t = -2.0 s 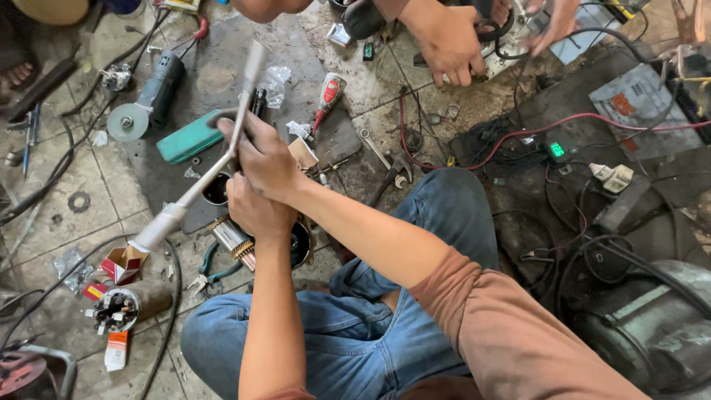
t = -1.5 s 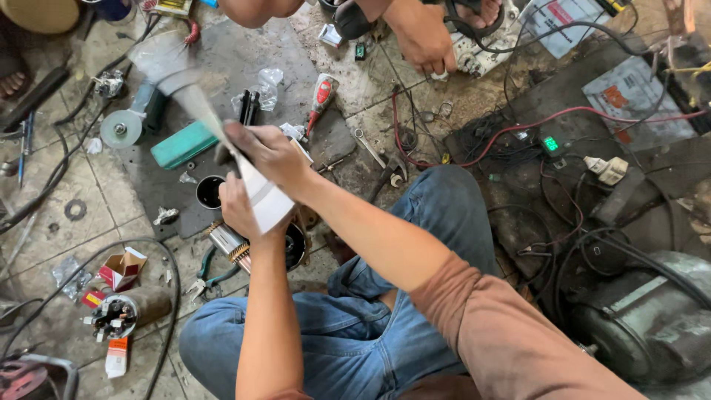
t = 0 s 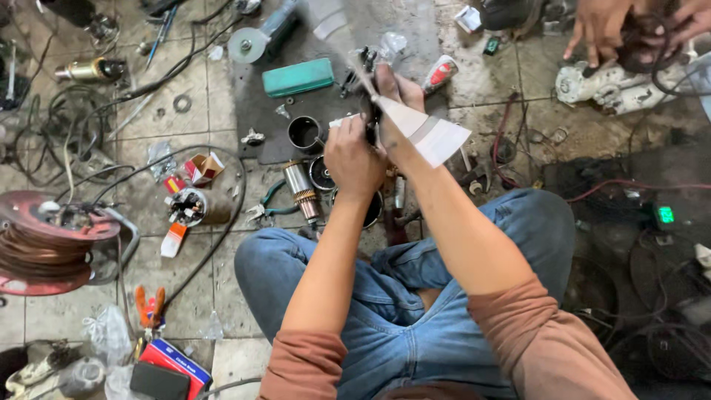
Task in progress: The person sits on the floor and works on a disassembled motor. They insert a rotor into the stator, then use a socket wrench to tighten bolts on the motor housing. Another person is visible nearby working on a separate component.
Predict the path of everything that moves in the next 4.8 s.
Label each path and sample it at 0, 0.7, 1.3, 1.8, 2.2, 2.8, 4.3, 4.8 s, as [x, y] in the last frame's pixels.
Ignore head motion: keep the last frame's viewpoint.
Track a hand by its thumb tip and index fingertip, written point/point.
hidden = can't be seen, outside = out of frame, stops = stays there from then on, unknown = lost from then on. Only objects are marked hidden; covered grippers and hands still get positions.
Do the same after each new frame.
Y-shaped socket wrench: [374, 98] [353, 102] [346, 108] [338, 108] [339, 108] [324, 106] [293, 116] [296, 121]
yellow motor housing: [372, 191] [367, 190] [370, 187] [374, 179] [375, 180] [380, 183] [381, 173] [382, 176]
left hand: [370, 137]/[364, 121] [375, 132]/[359, 130] [357, 130]/[350, 132] [352, 121]/[349, 110] [351, 128]/[345, 124] [365, 128]/[356, 126] [354, 134]/[349, 133] [357, 135]/[352, 131]
right hand: [382, 68]/[361, 88] [356, 76]/[343, 98] [354, 111]/[347, 93] [351, 127]/[346, 106] [364, 164]/[370, 123] [385, 161]/[384, 136] [642, 91]/[626, 80] [629, 88]/[604, 77]

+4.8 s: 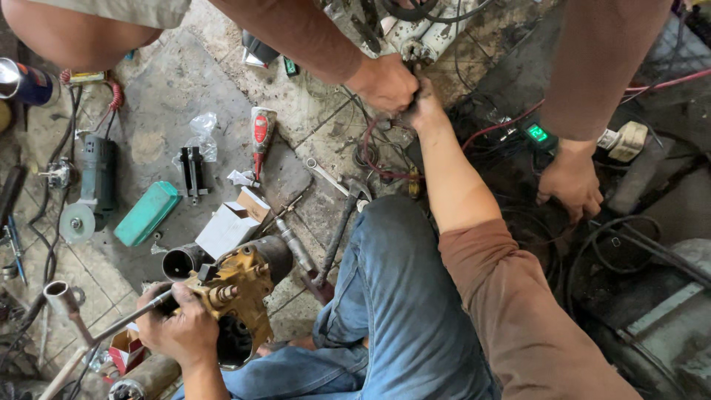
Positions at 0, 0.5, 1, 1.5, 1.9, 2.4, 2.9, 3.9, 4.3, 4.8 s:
Y-shaped socket wrench: [88, 346] [94, 341] [99, 345] [98, 347] [99, 349] [111, 345] [110, 347] [107, 337] [112, 346] [102, 356]
small dark test lead clip: [409, 98] [414, 73] [412, 73] [411, 72] [418, 68] [413, 69] [415, 67] [416, 71] stops
right hand: [413, 49]/[384, 53] [402, 52]/[402, 65] [401, 56]/[416, 70] [400, 57]/[410, 69] [403, 52]/[410, 64] [398, 52]/[412, 70] [407, 73]/[414, 71] [413, 63]/[420, 62] [404, 57]/[411, 67] [405, 58]/[408, 70]

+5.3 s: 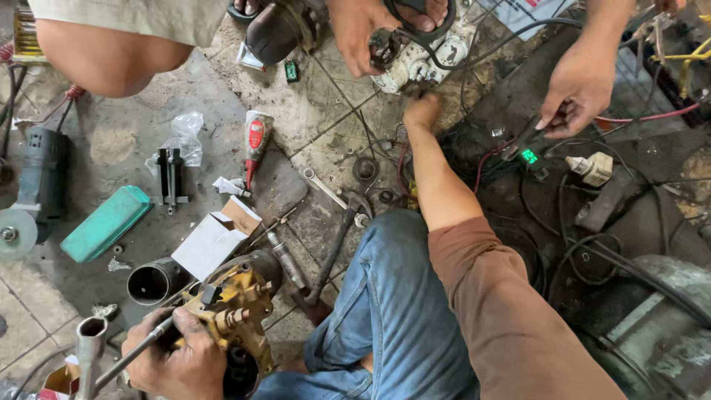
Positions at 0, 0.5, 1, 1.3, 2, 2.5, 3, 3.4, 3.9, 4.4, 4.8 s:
small dark test lead clip: [417, 92] [420, 107] [424, 103] [431, 91] [429, 86] [432, 85] [426, 90] stops
right hand: [413, 65]/[419, 87] [413, 81]/[413, 91] [416, 91]/[421, 90] [422, 80]/[431, 80] [424, 69]/[435, 68] [422, 70]/[437, 61] [412, 74]/[423, 69] [417, 75]/[428, 67] [414, 75]/[423, 66] [410, 69]/[417, 65] [411, 69]/[413, 71]

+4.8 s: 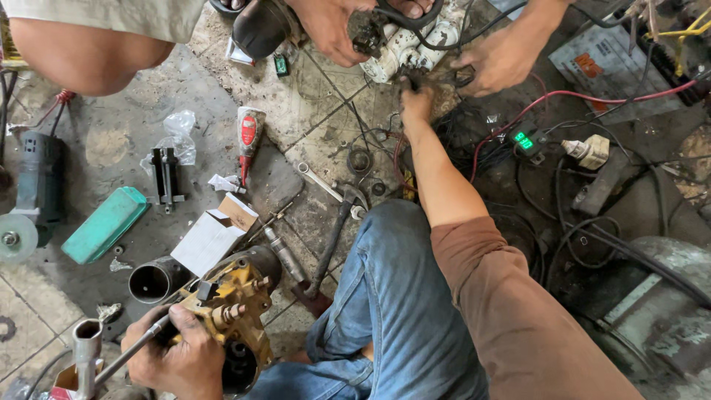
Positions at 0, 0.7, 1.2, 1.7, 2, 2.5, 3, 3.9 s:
small dark test lead clip: [413, 80] [411, 78] [410, 78] [411, 79] [411, 79] [409, 79] [426, 95] [423, 90]
right hand: [400, 57]/[403, 60] [402, 62]/[407, 74] [402, 64]/[406, 71] [402, 66]/[408, 72] [402, 65]/[408, 72] [400, 64]/[406, 76] [416, 75]/[417, 73] [416, 77]/[419, 79]

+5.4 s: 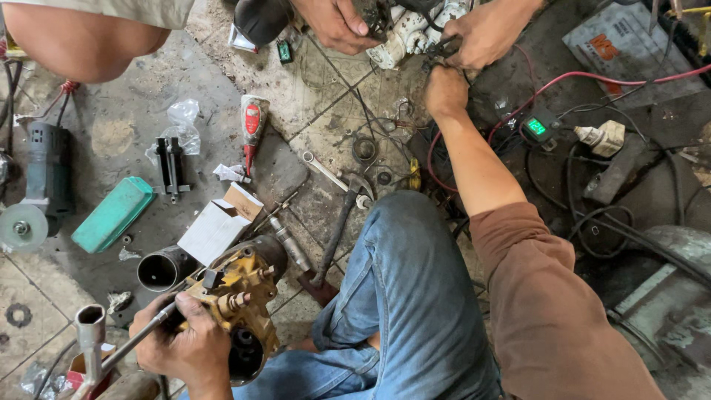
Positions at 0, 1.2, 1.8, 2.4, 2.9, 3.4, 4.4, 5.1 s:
Y-shaped socket wrench: [93, 377] [97, 371] [118, 351] [160, 287] [154, 280] [151, 304] [294, 342] [338, 318]
yellow motor housing: [238, 302] [238, 301] [240, 307] [235, 319] [242, 322] [228, 324] [203, 360] [203, 360]
small dark test lead clip: [433, 64] [434, 62] [415, 80] hidden hidden hidden hidden hidden
left hand: [184, 297]/[176, 300] [185, 297]/[178, 299] [185, 293]/[176, 294] [195, 290]/[177, 296] [189, 294]/[173, 296] [189, 291]/[176, 294] outside [297, 378]/[304, 369]
right hand: [434, 76]/[433, 75] [430, 77]/[431, 69] [417, 88]/[417, 87] [230, 234]/[216, 201] [103, 270]/[108, 281] [104, 277]/[142, 298] [285, 290]/[302, 340] [329, 281]/[339, 334]

